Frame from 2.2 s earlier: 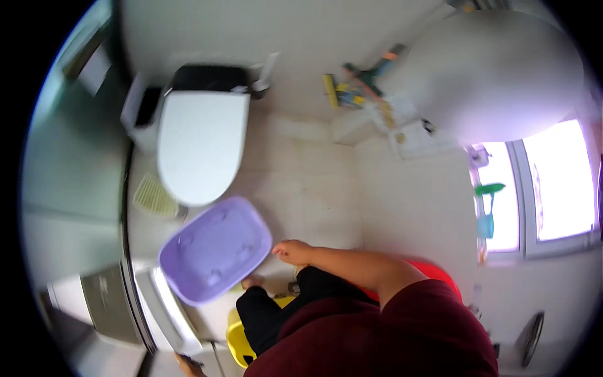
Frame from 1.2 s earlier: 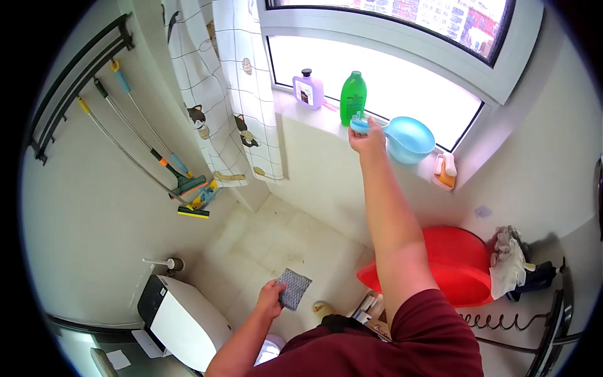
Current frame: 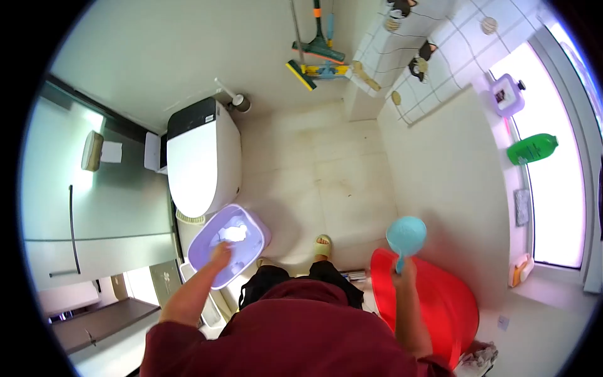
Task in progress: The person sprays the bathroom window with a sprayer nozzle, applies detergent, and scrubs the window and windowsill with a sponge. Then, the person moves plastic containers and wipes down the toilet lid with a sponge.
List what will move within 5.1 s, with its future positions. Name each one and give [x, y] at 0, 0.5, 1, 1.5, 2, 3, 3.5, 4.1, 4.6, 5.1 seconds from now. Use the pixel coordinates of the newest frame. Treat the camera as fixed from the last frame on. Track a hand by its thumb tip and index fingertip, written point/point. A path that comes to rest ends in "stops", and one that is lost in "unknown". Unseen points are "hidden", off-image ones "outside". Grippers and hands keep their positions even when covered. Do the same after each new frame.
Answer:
light blue plastic water ladle: [406, 239] [347, 108] [175, 220] [183, 260] [210, 244] [253, 153] [329, 178] [332, 168] [319, 114] [223, 241]
left hand: [229, 252]/[231, 246] [219, 333]/[220, 332] [232, 249]/[243, 250] [221, 271]/[221, 275] [235, 260]/[235, 262] [273, 175]/[273, 177] [330, 213]/[330, 214] [344, 197]/[338, 192] [307, 159]/[302, 143] [245, 271]/[240, 268]
right hand: [405, 253]/[402, 255] [371, 149]/[382, 135] [253, 230]/[252, 234] [258, 261]/[261, 254] [284, 255]/[287, 255] [342, 248]/[341, 246] [359, 256]/[358, 254] [367, 259]/[365, 258] [361, 250]/[359, 248] [325, 245]/[324, 243]

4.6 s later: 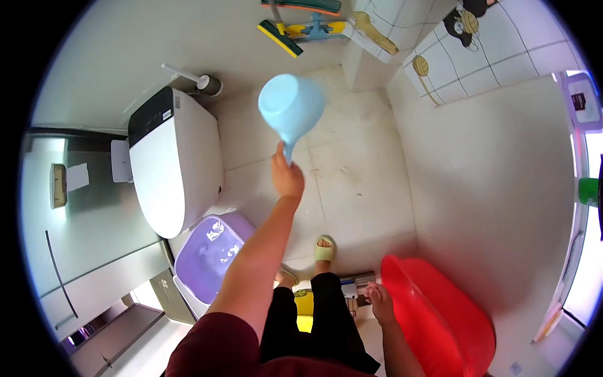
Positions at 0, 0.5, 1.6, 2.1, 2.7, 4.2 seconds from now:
light blue plastic water ladle: [291, 111] [224, 273] [213, 278] [215, 272] [213, 273] [240, 257]
left hand: [290, 167]/[280, 145] [233, 302]/[227, 297] [210, 297]/[210, 291] [211, 290]/[211, 283] [216, 286]/[218, 285] [213, 347]/[216, 335]
right hand: [372, 290]/[369, 285] [323, 291]/[322, 285] [235, 316]/[245, 319] [240, 317]/[252, 320] [257, 314]/[266, 318] [549, 312]/[557, 306]

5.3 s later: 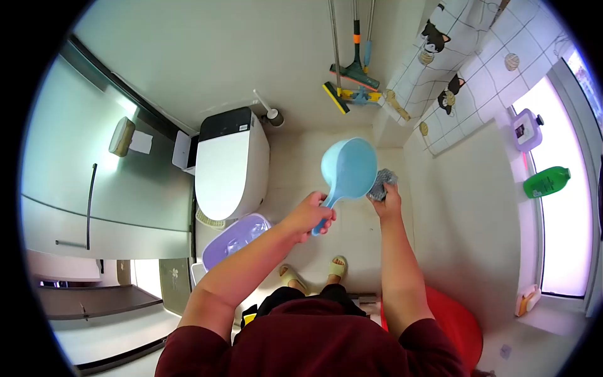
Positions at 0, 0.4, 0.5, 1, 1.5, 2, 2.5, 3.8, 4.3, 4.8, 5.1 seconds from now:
light blue plastic water ladle: [348, 172] [356, 146] [358, 147] [284, 217] [242, 268] [242, 265] [230, 242] stops
gray scouring sponge: [383, 184] [370, 169] [373, 169] [399, 162] [281, 193] [220, 189] [208, 183] [193, 181] [212, 143] [208, 205] [227, 188]
left hand: [330, 216]/[332, 203] [340, 189]/[337, 175] [341, 185]/[340, 174] [272, 248]/[277, 246] [245, 276]/[248, 277] [247, 287]/[245, 288] [252, 263]/[249, 265] [252, 255]/[251, 256] [248, 253]/[247, 253] [248, 262]/[247, 261] [243, 253]/[241, 251]
right hand: [387, 183]/[388, 172] [390, 160]/[372, 151] [393, 157]/[371, 148] [407, 145]/[404, 155] [284, 189]/[288, 187] [226, 201]/[220, 190] [215, 193]/[210, 187] [197, 190]/[192, 188] [214, 150]/[208, 145] [215, 217]/[207, 212] [238, 196]/[231, 195]

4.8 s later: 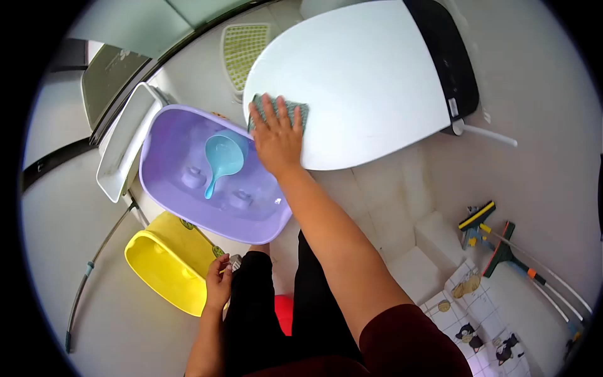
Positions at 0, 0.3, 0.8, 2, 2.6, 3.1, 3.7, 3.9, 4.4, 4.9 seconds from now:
gray scouring sponge: [279, 115] [342, 149] [296, 128] [465, 81] [456, 87] [437, 7] [471, 85] [465, 96] [459, 113] [456, 114]
translucent plastic panel: hidden hidden hidden hidden hidden hidden hidden hidden [500, 56] [481, 61]
left hand: [231, 267]/[229, 256] [240, 264]/[237, 251] [324, 266]/[317, 255] [356, 243]/[352, 230] [397, 220]/[392, 206] [401, 217]/[397, 203] [403, 232]/[401, 218] [405, 235]/[403, 221] [491, 94]/[494, 90] [482, 80]/[479, 78]
right hand: [256, 134]/[255, 108] [332, 164]/[325, 144] [293, 150]/[277, 136] [451, 81]/[459, 66] [444, 94]/[442, 75] [431, 13]/[433, 0] [459, 84]/[469, 73] [452, 98]/[460, 85] [446, 111]/[444, 98] [448, 114]/[443, 102]

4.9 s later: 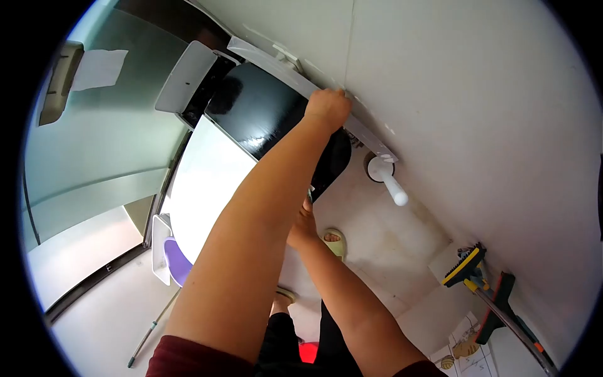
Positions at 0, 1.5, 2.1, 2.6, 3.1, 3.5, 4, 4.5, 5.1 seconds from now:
gray scouring sponge: [310, 193] [330, 180] [338, 246] [324, 254] [289, 228] [231, 250] [208, 169] [200, 303] [262, 370]
translucent plastic panel: [309, 90] [274, 115] [309, 97] [320, 106] hidden hidden hidden hidden hidden
left hand: [339, 109]/[339, 107] [252, 125]/[253, 122] [298, 103]/[299, 100] [303, 105]/[306, 96] [264, 307]/[266, 299] [254, 352]/[254, 347] [243, 355]/[241, 350] [227, 359]/[224, 354] [193, 357]/[192, 354]
right hand: [280, 211]/[273, 198] [325, 194]/[317, 178] [343, 257]/[338, 243] [329, 263]/[324, 249] [295, 238]/[286, 224] [235, 259]/[224, 249] [207, 173]/[201, 164] [198, 298]/[195, 294] [260, 374]/[264, 364]

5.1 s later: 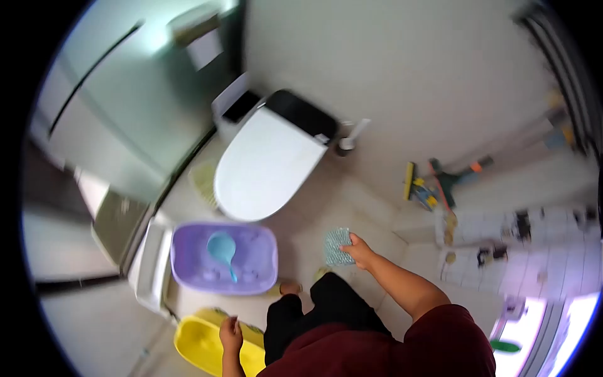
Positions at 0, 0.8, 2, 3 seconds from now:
gray scouring sponge: [338, 246] outside hidden hidden
left hand: [237, 323]/[236, 319] [291, 307]/[292, 302] [204, 362]/[199, 354] [216, 359]/[210, 353]
right hand: [339, 249]/[338, 237] outside [355, 335]/[358, 324] [329, 276]/[324, 265]

